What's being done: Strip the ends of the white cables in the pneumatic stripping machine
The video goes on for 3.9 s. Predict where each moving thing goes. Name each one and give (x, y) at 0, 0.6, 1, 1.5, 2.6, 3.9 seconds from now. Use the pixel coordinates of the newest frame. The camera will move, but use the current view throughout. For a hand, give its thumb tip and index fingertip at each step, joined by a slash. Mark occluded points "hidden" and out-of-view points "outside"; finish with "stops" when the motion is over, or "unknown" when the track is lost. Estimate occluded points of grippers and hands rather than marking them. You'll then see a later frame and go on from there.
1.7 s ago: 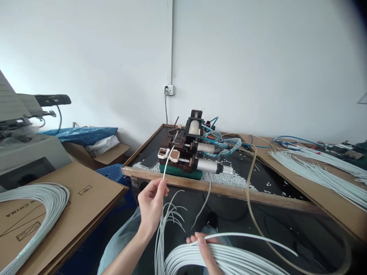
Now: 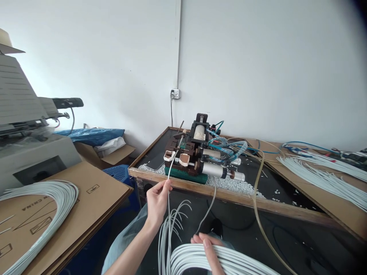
bundle of white cables: hidden hidden (211, 258) (213, 269) (209, 259) (211, 256)
left hand: (172, 180)/(173, 183) (174, 179)/(174, 189) (174, 179)/(176, 181) (205, 226)/(211, 221) (176, 171)/(177, 174) (176, 168)/(177, 171)

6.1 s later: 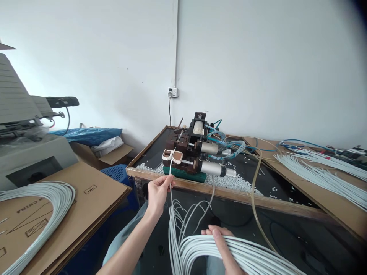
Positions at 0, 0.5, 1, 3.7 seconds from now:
bundle of white cables: hidden (211, 254) (207, 258) (213, 263)
single white cable: (170, 180) (176, 188) hidden hidden
left hand: (175, 174)/(175, 179) (178, 189)/(181, 191) (210, 232)/(214, 241) (171, 184)/(171, 186)

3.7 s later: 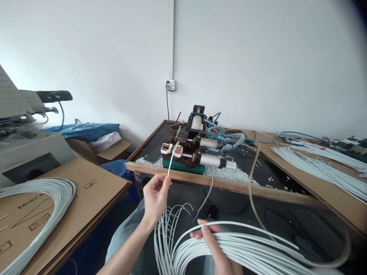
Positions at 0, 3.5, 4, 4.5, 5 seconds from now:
bundle of white cables: (212, 247) hidden hidden hidden (183, 259)
bunch of stripped white cables: (162, 233) outside (115, 256) outside hidden
left hand: (170, 176)/(170, 178) (158, 248)/(163, 248) (132, 213)/(140, 211) (118, 234)/(115, 247) (179, 249)/(184, 238)

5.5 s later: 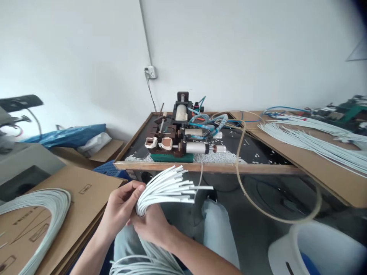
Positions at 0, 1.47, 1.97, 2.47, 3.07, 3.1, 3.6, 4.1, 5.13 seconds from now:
bundle of white cables: (150, 197) hidden hidden (177, 214) (178, 213) (180, 211) (179, 214) (183, 209) (176, 212)
single white cable: hidden (154, 156) (154, 157) (153, 164) hidden hidden hidden hidden hidden
single white cable: hidden hidden hidden hidden (165, 181) (162, 177) (159, 167) (159, 160) hidden
left hand: (145, 186)/(148, 192) (156, 151)/(158, 160) (156, 152)/(158, 161) (155, 162)/(157, 171) (168, 179)/(170, 190) (164, 175)/(168, 184) (162, 164)/(163, 176) (161, 157)/(165, 163) (163, 183)/(167, 187)

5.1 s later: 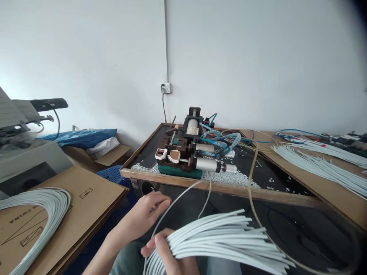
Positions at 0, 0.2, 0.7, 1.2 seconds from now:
bundle of white cables: (183, 237) (181, 238) (189, 231) (194, 240)
single white cable: hidden hidden (171, 191) (165, 172)
left hand: (170, 199)/(174, 204) (179, 213)/(183, 226) (172, 190)/(174, 204) (166, 169)/(171, 176)

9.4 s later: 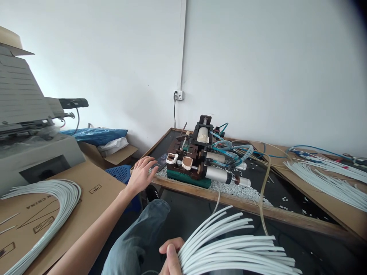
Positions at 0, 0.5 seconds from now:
left hand: (158, 167)/(159, 164) (182, 210)/(181, 222)

